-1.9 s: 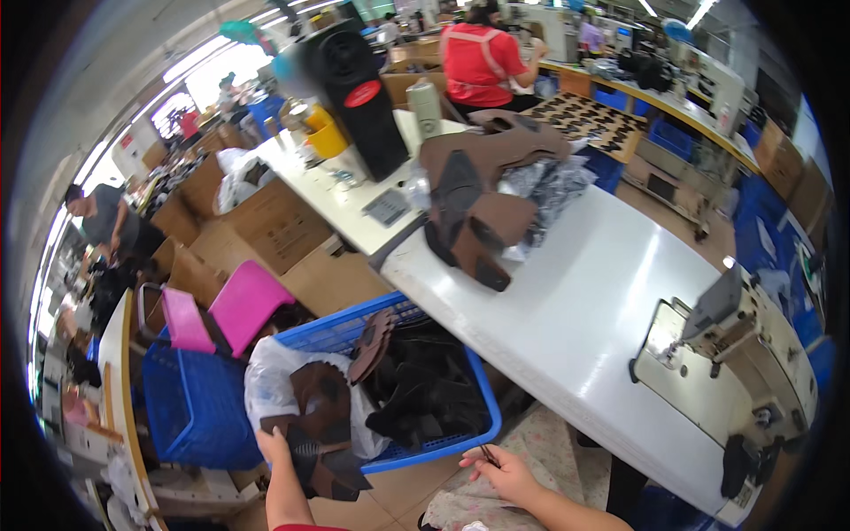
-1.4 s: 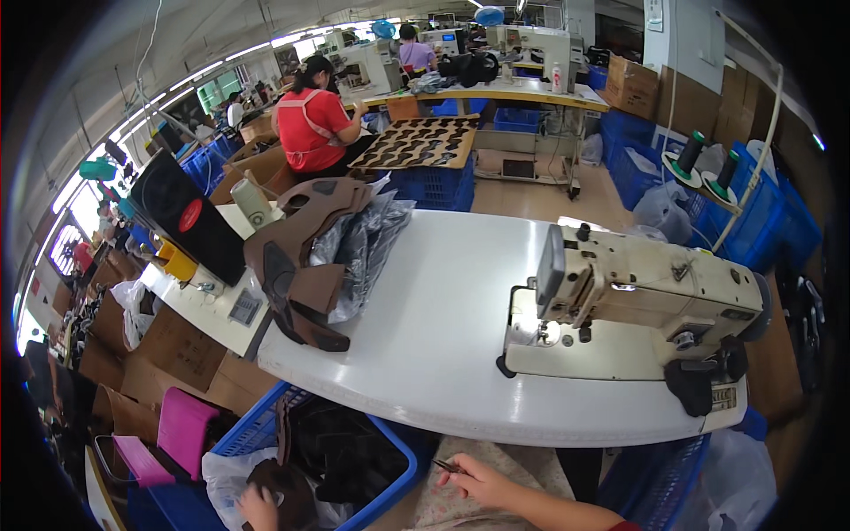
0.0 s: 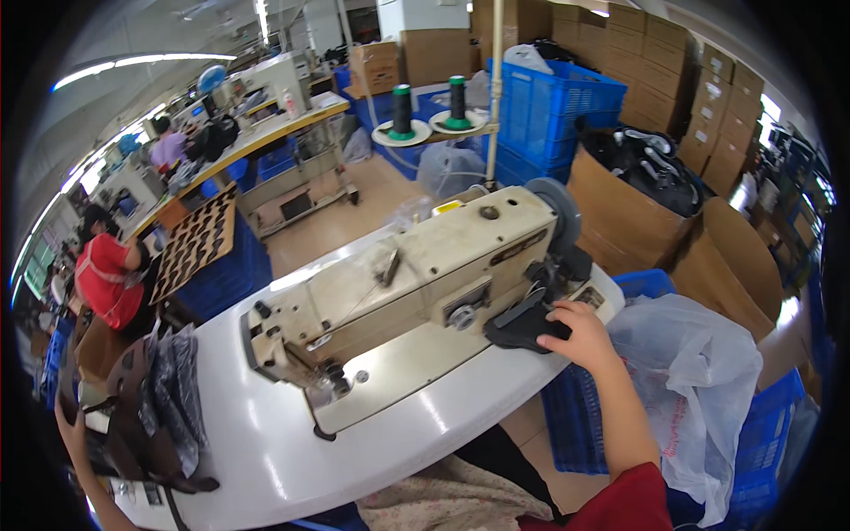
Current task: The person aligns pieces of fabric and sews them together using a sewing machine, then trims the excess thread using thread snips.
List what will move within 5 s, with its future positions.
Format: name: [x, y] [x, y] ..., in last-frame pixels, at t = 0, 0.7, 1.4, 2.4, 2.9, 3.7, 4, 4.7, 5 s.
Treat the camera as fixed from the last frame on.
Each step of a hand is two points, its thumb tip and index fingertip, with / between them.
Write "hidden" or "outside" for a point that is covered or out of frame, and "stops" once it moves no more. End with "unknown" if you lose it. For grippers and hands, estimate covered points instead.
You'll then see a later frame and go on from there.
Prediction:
brown shoe upper with black patches: [96, 405] [75, 439] [301, 476] [387, 478] [379, 447] [369, 453] [374, 456] [370, 456] [364, 454]
small black fabric piece: [527, 331] [524, 327] [533, 337] [418, 457] [399, 401] [432, 436] [435, 473] [475, 461] [521, 455]
right hand: [550, 336]/[553, 316] [545, 346]/[549, 300] [558, 353]/[557, 302] [444, 473]/[415, 435] [419, 428]/[404, 378] [458, 461]/[436, 419] [450, 446]/[435, 428] [478, 476]/[482, 444] [518, 461]/[512, 446]

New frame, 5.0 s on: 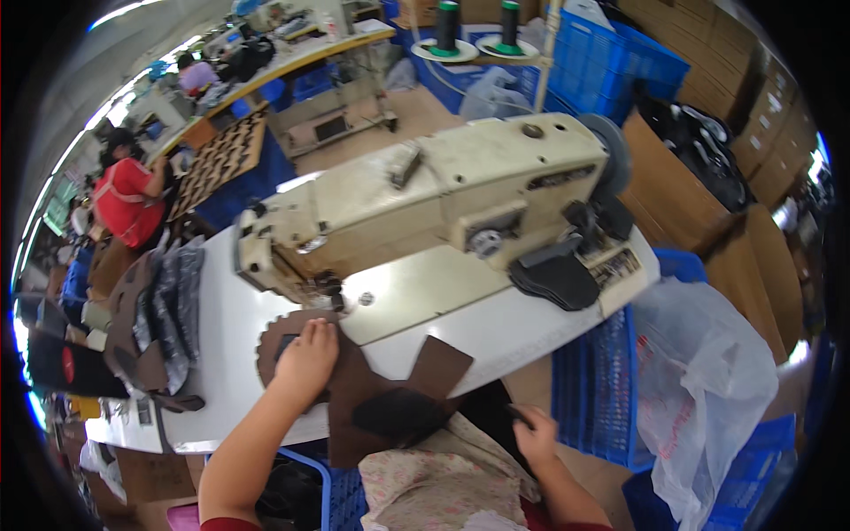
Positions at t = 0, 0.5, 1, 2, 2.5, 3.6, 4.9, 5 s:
brown shoe upper with black patches: [356, 385] [364, 383] [368, 383] [379, 376] [371, 376] [372, 382] [369, 371] [368, 369]
small black fabric piece: [521, 417] [455, 428] [427, 439] [390, 331] [381, 331] stops
left hand: [323, 353]/[326, 325] [336, 352]/[335, 326] [335, 350]/[334, 323] [360, 354]/[351, 327] [345, 368]/[345, 330] [349, 365]/[351, 333] [349, 356]/[349, 338] [349, 356]/[349, 338]
right hand: [515, 422]/[513, 404] [450, 435]/[446, 421] [457, 438]/[454, 427] [414, 375]/[392, 350] [387, 351]/[373, 324] [389, 358]/[372, 330] [385, 353]/[370, 324] [384, 350]/[364, 320]

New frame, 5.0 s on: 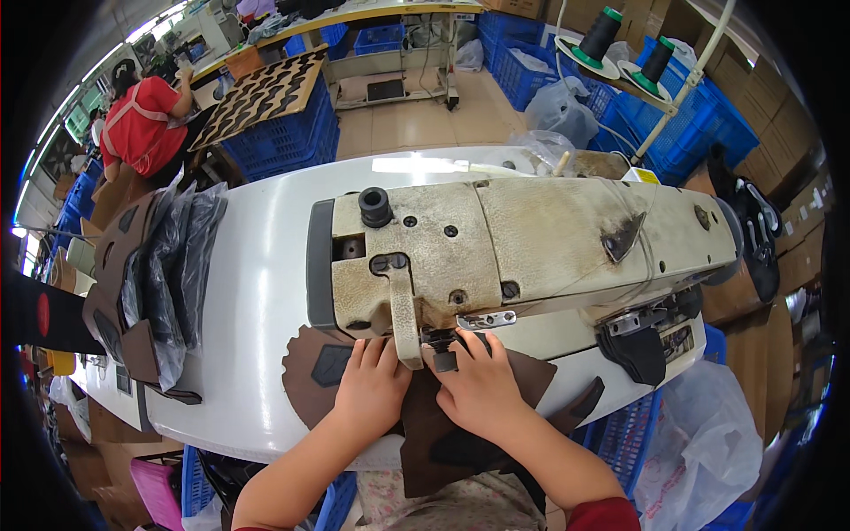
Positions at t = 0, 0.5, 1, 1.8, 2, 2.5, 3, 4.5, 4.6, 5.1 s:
brown shoe upper with black patches: [421, 405] [422, 403] [421, 405] [420, 402] [420, 401] [418, 400] [415, 394] [383, 365] [381, 365] [400, 373]
small black fabric piece: [444, 358] [446, 351] [445, 353] [445, 364] [444, 363] [449, 374] [449, 365] [421, 360] [422, 357] [429, 351]
left hand: [398, 383]/[401, 361] [398, 381]/[402, 356] [397, 381]/[403, 356] [387, 384]/[402, 355] [387, 377]/[402, 348] [381, 394]/[400, 357] [386, 399]/[403, 364] [348, 334]/[373, 325] [350, 347]/[374, 338] [380, 386]/[380, 357]
right hand: [445, 386]/[430, 349] [444, 386]/[427, 347] [445, 384]/[428, 345] [453, 392]/[438, 367] [453, 388]/[439, 364] [465, 392]/[447, 360] [462, 381]/[434, 361] [443, 370]/[420, 348] [443, 368]/[423, 350] [438, 362]/[422, 353]

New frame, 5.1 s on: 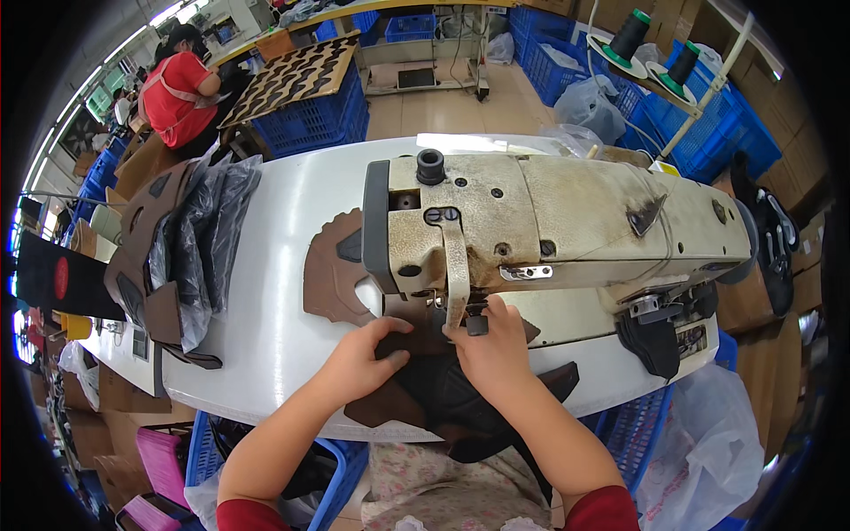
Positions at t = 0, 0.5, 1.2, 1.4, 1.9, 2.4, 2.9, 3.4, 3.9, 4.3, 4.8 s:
brown shoe upper with black patches: [425, 345] [429, 341] [419, 334] [414, 330] [410, 323] [405, 323] [411, 327] [420, 330] [419, 332] [415, 319] [387, 304]
left hand: [405, 357]/[407, 328] [410, 343]/[404, 316] [407, 318]/[404, 300] [401, 311]/[407, 293] [398, 301]/[407, 283] [383, 282]/[360, 249] [400, 304]/[370, 228] [401, 301]/[373, 242] [401, 291]/[388, 263] [401, 273]/[382, 251] [466, 358]/[448, 322]
right hand: [463, 337]/[448, 327] [460, 316]/[472, 316] [461, 317]/[471, 317] [456, 318]/[459, 315] [455, 324]/[443, 313] [453, 319]/[444, 308] [467, 324]/[447, 312] [468, 327]/[450, 316] [463, 326]/[467, 321] [465, 321]/[475, 323] [462, 317]/[465, 311]

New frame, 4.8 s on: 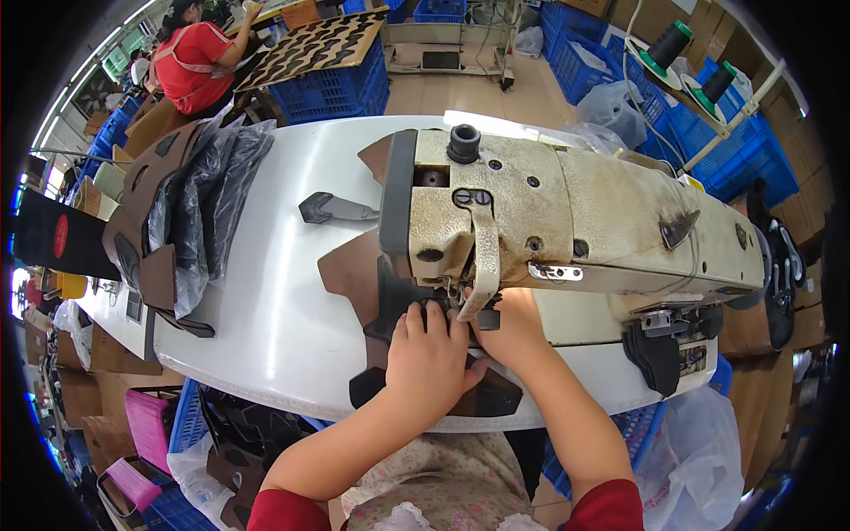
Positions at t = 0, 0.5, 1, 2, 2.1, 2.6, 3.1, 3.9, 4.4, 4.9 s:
brown shoe upper with black patches: [392, 285] [378, 286] [374, 280] [380, 290] [382, 291] [376, 293] [367, 291] [367, 270] [373, 273] [368, 277]
left hand: [468, 350]/[455, 311] [421, 335]/[440, 312] [408, 330]/[439, 314] [403, 331]/[429, 326] [402, 332]/[426, 327] [406, 331]/[430, 326] [416, 326]/[436, 322] [418, 331]/[439, 307] [405, 343]/[418, 311] [409, 332]/[429, 309]
right hand: [468, 307]/[472, 301] [482, 327]/[487, 317] [469, 321]/[479, 318] [470, 317]/[483, 324] [469, 317]/[482, 324] [472, 323]/[468, 311] [484, 311]/[477, 304] [493, 306]/[481, 300] [472, 328]/[479, 326] [472, 325]/[459, 311]

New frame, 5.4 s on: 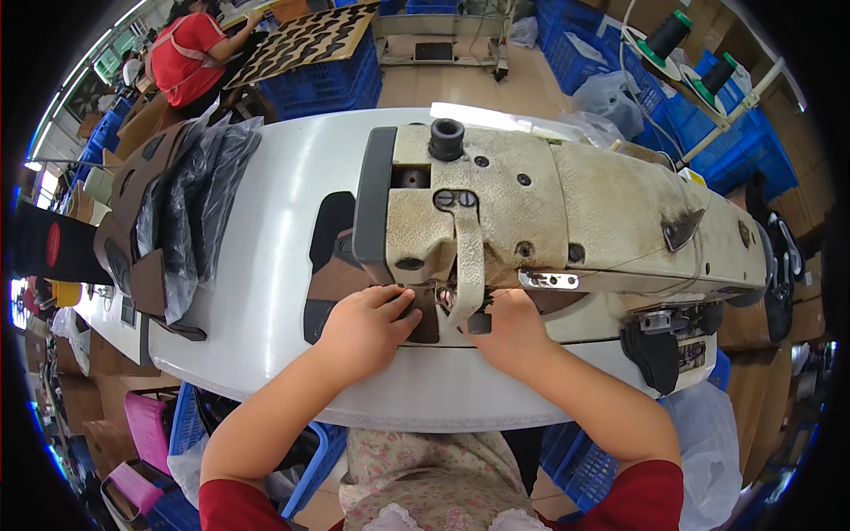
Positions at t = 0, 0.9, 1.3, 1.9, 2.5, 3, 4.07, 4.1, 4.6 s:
brown shoe upper with black patches: [359, 279] [357, 276] [355, 274] [355, 275] [361, 267] [362, 254] [352, 241] stops
left hand: [410, 324]/[412, 312] [396, 326]/[419, 312] [395, 329]/[419, 309] [397, 327]/[422, 306] [401, 329]/[414, 313] [396, 317]/[415, 304] [393, 310]/[416, 301] stops
right hand: [468, 322]/[473, 321] [469, 320]/[474, 320] [468, 318]/[477, 322] [479, 334]/[477, 320] [493, 335]/[482, 329] [476, 336]/[472, 326] [463, 325]/[461, 313] stops

